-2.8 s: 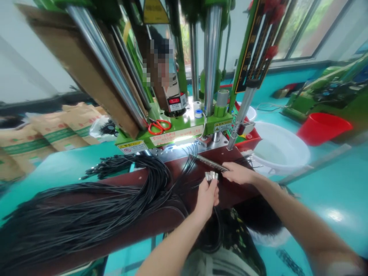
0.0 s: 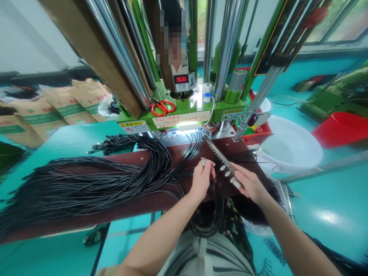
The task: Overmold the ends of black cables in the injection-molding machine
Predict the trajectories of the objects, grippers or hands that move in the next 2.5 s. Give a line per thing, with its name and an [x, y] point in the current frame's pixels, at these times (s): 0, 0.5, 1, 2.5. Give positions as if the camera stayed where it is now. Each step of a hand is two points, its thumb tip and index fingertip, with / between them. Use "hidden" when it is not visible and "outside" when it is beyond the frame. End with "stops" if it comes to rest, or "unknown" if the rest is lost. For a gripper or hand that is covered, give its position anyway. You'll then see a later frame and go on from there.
left hand: [213, 160]/[214, 167] [216, 166]/[212, 170] [206, 160]/[209, 167] [203, 160]/[206, 172]

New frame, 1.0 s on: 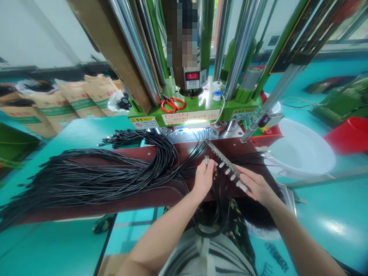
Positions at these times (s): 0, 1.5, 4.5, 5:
slotted metal fixture bar: [224, 160] [221, 163] [257, 163] [256, 155]
bunch of black cables with metal plugs: [217, 219] [213, 219] [275, 201] [276, 198]
left hand: [213, 160]/[216, 167] [211, 160]/[212, 171] [247, 164]/[245, 163] [240, 162]/[239, 156]
right hand: [239, 173]/[232, 166] [238, 175]/[231, 168] [257, 183]/[243, 171] [257, 177]/[242, 168]

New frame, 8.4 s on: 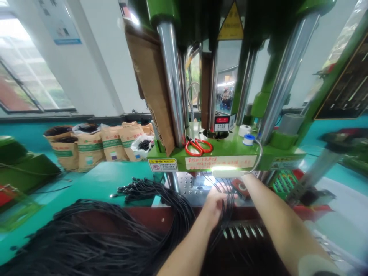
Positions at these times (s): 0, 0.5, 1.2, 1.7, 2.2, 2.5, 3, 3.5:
slotted metal fixture bar: hidden hidden [220, 197] [232, 204] stops
bunch of black cables with metal plugs: [244, 257] [244, 257] [244, 257] [244, 257] [244, 257] outside outside outside
bunch of black cables with metal plugs: [227, 209] [242, 224] outside [138, 208] [174, 206] hidden hidden hidden
left hand: [228, 196]/[226, 186] [237, 194]/[246, 196] outside [119, 193]/[121, 202] unknown

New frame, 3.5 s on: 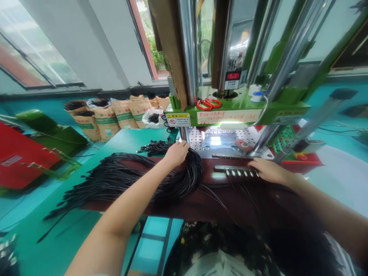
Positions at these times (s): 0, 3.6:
bunch of black cables with metal plugs: [244, 193] [224, 162]
left hand: [189, 151]/[190, 150] [216, 140]/[216, 136]
right hand: [261, 170]/[250, 168] [229, 136]/[228, 136]

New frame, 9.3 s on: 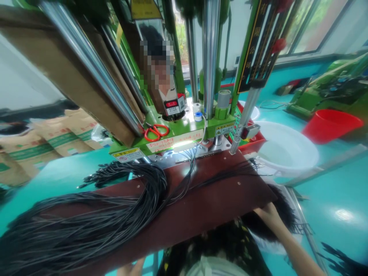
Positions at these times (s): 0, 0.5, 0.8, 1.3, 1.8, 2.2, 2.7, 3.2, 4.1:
slotted metal fixture bar: [193, 158] [193, 158] [193, 158] [193, 158] [193, 158] [194, 158] [195, 157] [212, 166] [229, 169]
bunch of black cables with metal plugs: [221, 176] [221, 176] [221, 176] [239, 187] [235, 249] [239, 246] [218, 222] [212, 224] [224, 232]
right hand: [250, 202]/[250, 191] [269, 182]/[259, 179] unknown

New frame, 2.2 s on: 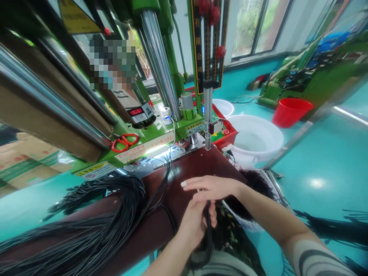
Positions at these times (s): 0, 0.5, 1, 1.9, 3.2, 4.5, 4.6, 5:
slotted metal fixture bar: [171, 160] [172, 159] [189, 164] [202, 163] [200, 165] [195, 166] [194, 166] [191, 171]
bunch of black cables with metal plugs: [208, 230] [192, 214] [189, 218] [201, 223] [197, 225] [196, 228] [195, 227] [196, 232]
left hand: [209, 193]/[213, 203] [186, 178]/[190, 185] [183, 177]/[186, 182] [208, 182]/[205, 186] [192, 176]/[195, 181] [200, 177]/[196, 183] [200, 176]/[196, 182] [200, 179]/[195, 185]
right hand: [196, 196]/[183, 190] [189, 156]/[185, 154] [201, 169]/[200, 171] [210, 171]/[205, 169] [207, 172]/[204, 168] [207, 176]/[203, 169] [206, 177]/[202, 170] [205, 181]/[200, 173]

